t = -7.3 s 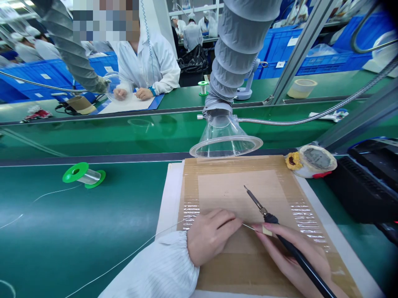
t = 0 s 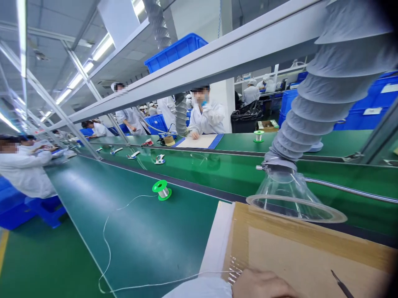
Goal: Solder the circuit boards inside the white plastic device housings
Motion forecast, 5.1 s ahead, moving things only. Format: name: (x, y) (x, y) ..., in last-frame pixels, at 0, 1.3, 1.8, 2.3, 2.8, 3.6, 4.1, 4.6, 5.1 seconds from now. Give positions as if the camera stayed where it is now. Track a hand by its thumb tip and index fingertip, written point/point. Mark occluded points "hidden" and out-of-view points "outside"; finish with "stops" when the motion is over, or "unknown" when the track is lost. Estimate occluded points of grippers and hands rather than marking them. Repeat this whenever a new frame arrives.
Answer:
thin silver solder wire: (146, 285) (103, 223) (103, 223) (174, 269) (161, 270) (167, 245) (166, 256) (169, 256) (174, 254)
white plastic housing with circuit board: (159, 161) (159, 161) (177, 154) (218, 197) outside outside outside outside outside
left hand: outside (186, 164)/(181, 162) (183, 159)/(179, 158) (200, 215)/(200, 215) outside (293, 285)/(288, 291) outside (299, 293)/outside outside

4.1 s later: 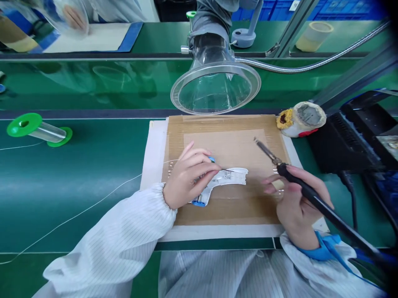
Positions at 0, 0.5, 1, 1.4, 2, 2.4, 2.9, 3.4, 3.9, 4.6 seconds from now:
black soldering iron: (302, 185) (257, 184) (291, 192) (290, 202) (288, 205) (286, 198) (284, 197) (288, 199) (284, 186) (258, 185)
thin silver solder wire: (99, 201) (102, 200) (104, 196) (103, 195) (104, 197) (107, 195) (108, 193) (108, 194) (122, 177) (122, 177)
left hand: (215, 169)/(219, 172) (213, 165)/(213, 170) (213, 170)/(214, 174) (214, 170)/(212, 175) (214, 168)/(213, 172) (216, 168)/(215, 171) (217, 167)/(216, 172) (216, 167)/(216, 170) (191, 142)/(200, 134) (227, 174)/(232, 177)
right hand: (285, 184)/(280, 172) (239, 177)/(235, 165) (305, 202)/(278, 182) (270, 193)/(259, 190) (274, 195)/(260, 190) (269, 188)/(258, 184) (266, 187)/(256, 183) (273, 188)/(261, 183) (262, 175)/(259, 162) (239, 176)/(236, 161)

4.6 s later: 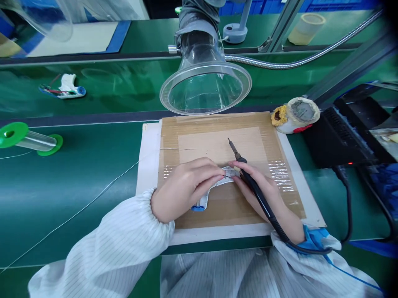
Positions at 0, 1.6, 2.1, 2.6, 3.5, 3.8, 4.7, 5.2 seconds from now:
black soldering iron: (254, 185) hidden (277, 194) (260, 184) (279, 194) (277, 193) (271, 185) (262, 181)
white plastic housing with circuit board: (215, 181) (214, 177) (214, 177) (214, 177) (214, 178) (214, 178) (217, 178) (208, 177)
left hand: (222, 177)/(227, 180) (211, 172)/(214, 177) (212, 172)/(215, 177) (211, 173)/(215, 178) (212, 172)/(214, 177) (212, 172)/(213, 177) (213, 174)/(216, 178) (160, 132)/(162, 126)

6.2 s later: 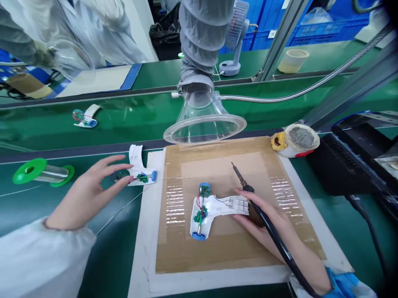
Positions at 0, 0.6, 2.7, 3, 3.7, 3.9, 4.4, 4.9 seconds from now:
black soldering iron: (262, 215) (311, 235) (285, 233) (289, 221) (288, 229) (291, 234) (271, 210) (272, 218)
white plastic housing with circuit board: (211, 209) (221, 225) (226, 209) (225, 208) (230, 212) (227, 213) (47, 130) (72, 131)
white plastic housing with circuit board: (136, 171) (131, 175) (131, 175) (131, 175) (131, 175) (131, 175) (131, 175) (121, 180)
left hand: (134, 175)/(133, 168) (210, 213)/(219, 192) (221, 201)/(223, 207) (220, 201)/(223, 207) (222, 206)/(225, 212) (222, 210)/(224, 213) (90, 129)/(85, 126) (97, 174)/(108, 180)
right hand: (239, 211)/(238, 192) (255, 233)/(299, 226) (281, 233)/(266, 222) (308, 237)/(284, 210) (249, 225)/(261, 204) (250, 228)/(257, 208) (251, 220)/(255, 206) (250, 225)/(253, 206)

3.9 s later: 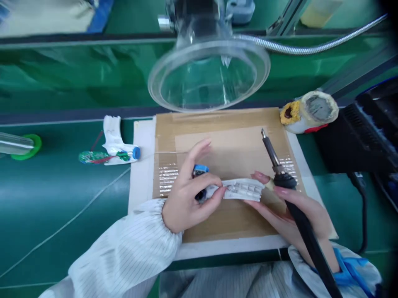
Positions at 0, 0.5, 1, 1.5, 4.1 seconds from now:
black soldering iron: (295, 211) (273, 187) (276, 195) (324, 192) (300, 203)
white plastic housing with circuit board: (113, 148) (113, 148) (101, 155) (213, 200) (216, 188)
left hand: (221, 187)/(222, 191) (25, 70)/(26, 71) (54, 142)/(82, 154) (209, 166)/(209, 181) (211, 156)/(215, 162)
right hand: (247, 204)/(261, 186) (249, 197)/(258, 184) (249, 201)/(257, 183) (278, 194)/(305, 170) (270, 191)/(268, 173)

